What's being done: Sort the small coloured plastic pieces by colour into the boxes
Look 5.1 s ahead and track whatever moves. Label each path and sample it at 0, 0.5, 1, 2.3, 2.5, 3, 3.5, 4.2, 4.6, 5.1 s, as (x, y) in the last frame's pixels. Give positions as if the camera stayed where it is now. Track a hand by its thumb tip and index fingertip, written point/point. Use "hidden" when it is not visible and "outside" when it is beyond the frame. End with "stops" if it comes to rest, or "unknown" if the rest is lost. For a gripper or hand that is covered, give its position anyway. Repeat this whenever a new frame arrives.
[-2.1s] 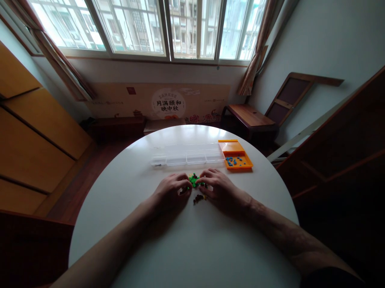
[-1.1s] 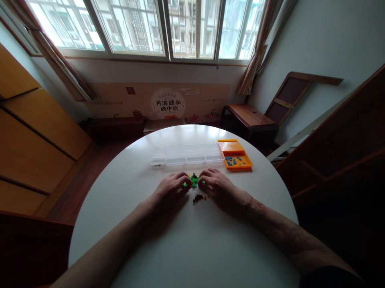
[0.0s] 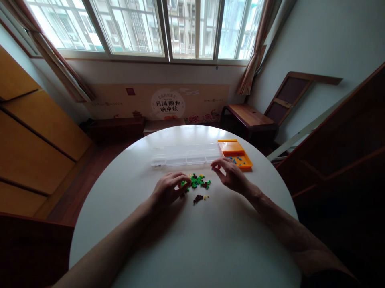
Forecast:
small blue plastic piece: (212, 168) (228, 158) hidden hidden hidden hidden hidden hidden hidden hidden
small blue plastic piece: hidden hidden hidden hidden hidden hidden (207, 171) (231, 160) hidden hidden
left hand: (189, 184)/(190, 185) (190, 186)/(190, 185) (195, 190)/(192, 191) (185, 192)/(187, 190) (187, 192)/(189, 190) (187, 190)/(188, 189) (189, 188)/(189, 188) (186, 188)/(188, 188) (186, 188)/(186, 188) (187, 184)/(186, 185)
right hand: (215, 169)/(213, 169) (229, 158)/(227, 157) (196, 192)/(197, 191) (199, 190)/(199, 189) (197, 191)/(196, 188) (196, 190)/(196, 190) (209, 172)/(207, 174) (231, 158)/(232, 158) (220, 164)/(221, 165) (209, 174)/(208, 175)

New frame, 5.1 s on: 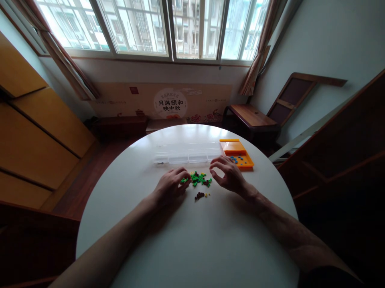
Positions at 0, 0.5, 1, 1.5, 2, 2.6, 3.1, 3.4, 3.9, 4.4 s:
small blue plastic piece: hidden (195, 184) (197, 186) (224, 158) (233, 156) hidden hidden hidden hidden hidden
left hand: (189, 180)/(189, 181) (195, 186)/(194, 186) (198, 187)/(195, 187) (191, 177)/(192, 178) (191, 179)/(196, 177) (194, 182)/(196, 180) stops
right hand: (212, 171)/(211, 172) (201, 188)/(199, 182) (199, 189)/(198, 187) (225, 158)/(225, 160) (235, 154)/(236, 156) (205, 183)/(200, 180) (203, 183)/(198, 180) (204, 183)/(201, 181) stops

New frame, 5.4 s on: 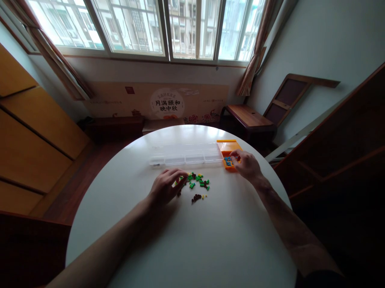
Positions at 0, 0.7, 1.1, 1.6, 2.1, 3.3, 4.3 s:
small blue plastic piece: hidden (194, 185) (198, 181) (229, 159) hidden hidden hidden
left hand: (186, 179)/(187, 178) (193, 187)/(188, 185) (192, 185)/(190, 185) (185, 180)/(184, 181) (188, 185)/(192, 177) (183, 181)/(185, 181) (190, 189)/(193, 186)
right hand: (233, 157)/(232, 157) (197, 189)/(198, 185) (200, 181)/(200, 183) (231, 158)/(231, 158) (199, 185)/(191, 178) (199, 186)/(193, 181) (200, 185)/(198, 186)

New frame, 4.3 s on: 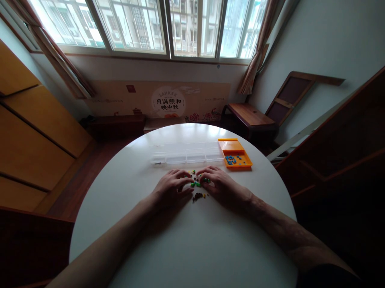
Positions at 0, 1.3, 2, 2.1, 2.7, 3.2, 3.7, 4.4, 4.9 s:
small blue plastic piece: hidden hidden (196, 180) (197, 182) (209, 171) (228, 159) hidden hidden hidden
left hand: (192, 188)/(194, 184) (189, 183)/(191, 184) (195, 182)/(195, 184) (195, 183)/(195, 184) (188, 180)/(188, 181) (171, 176)/(172, 173) (170, 192)/(171, 181) (183, 191)/(188, 180) (184, 193)/(192, 179)
right hand: (201, 184)/(199, 185) (216, 165)/(216, 164) (199, 187)/(199, 184) (199, 186)/(198, 185) (211, 172)/(211, 174) (230, 157)/(230, 158) (205, 195)/(198, 171) (201, 198)/(190, 184) (202, 189)/(191, 181)

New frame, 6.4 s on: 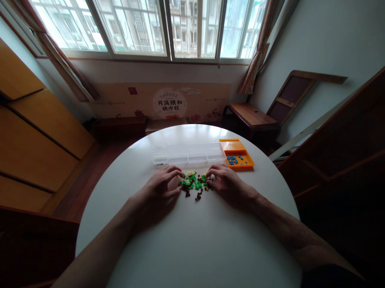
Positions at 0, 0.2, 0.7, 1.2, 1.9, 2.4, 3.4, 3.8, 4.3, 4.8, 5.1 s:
small green plastic piece: hidden hidden hidden (207, 176) (213, 152) stops
small green plastic piece: hidden hidden hidden hidden hidden (210, 177) (213, 162) (212, 156) stops
small green plastic piece: hidden hidden hidden hidden hidden hidden hidden hidden (188, 174) (195, 181) (208, 159)
left hand: (179, 189)/(184, 180) (181, 187)/(184, 180) (181, 185)/(182, 177) (184, 185)/(181, 183) (178, 181)/(178, 183) (180, 177)/(181, 179) (176, 179)/(176, 180) (177, 176)/(177, 177) (188, 176)/(187, 179) (194, 182)/(192, 185) (187, 179)/(185, 183)
right hand: (207, 182)/(207, 181) (207, 182)/(205, 181) (206, 183)/(208, 183) (208, 179)/(209, 180) (217, 155)/(214, 155) (212, 181)/(212, 179) (215, 164)/(215, 164) (219, 156)/(216, 155) (198, 180)/(196, 176) (197, 184)/(196, 183) (210, 160)/(210, 162)

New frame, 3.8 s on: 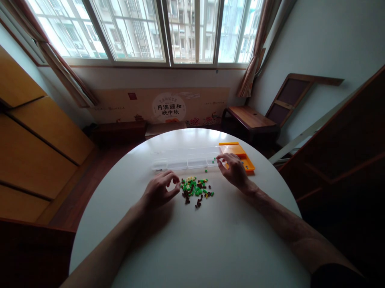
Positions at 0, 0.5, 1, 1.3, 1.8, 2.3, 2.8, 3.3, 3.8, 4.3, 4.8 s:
small green plastic piece: hidden (188, 182) (195, 189) (209, 165) (215, 161) hidden hidden hidden hidden hidden hidden
small green plastic piece: hidden hidden hidden hidden hidden hidden hidden (182, 181) (184, 183) (194, 188) (213, 161)
left hand: (177, 183)/(177, 185) (188, 184)/(187, 187) (194, 191)/(193, 193) (187, 187)/(185, 191) (177, 186)/(177, 185) (177, 191)/(178, 189) (178, 187)/(177, 188) (180, 183)/(181, 184) (186, 185)/(183, 185) (194, 191)/(187, 190) (188, 189)/(187, 191)
right hand: (219, 162)/(217, 161) (198, 188)/(196, 183) (198, 192)/(197, 191) (211, 166)/(211, 168) (217, 162)/(215, 163) (213, 196)/(211, 193) (213, 192)/(213, 193) (219, 164)/(218, 165) (211, 173)/(209, 172) (198, 192)/(195, 190) (215, 162)/(214, 164)

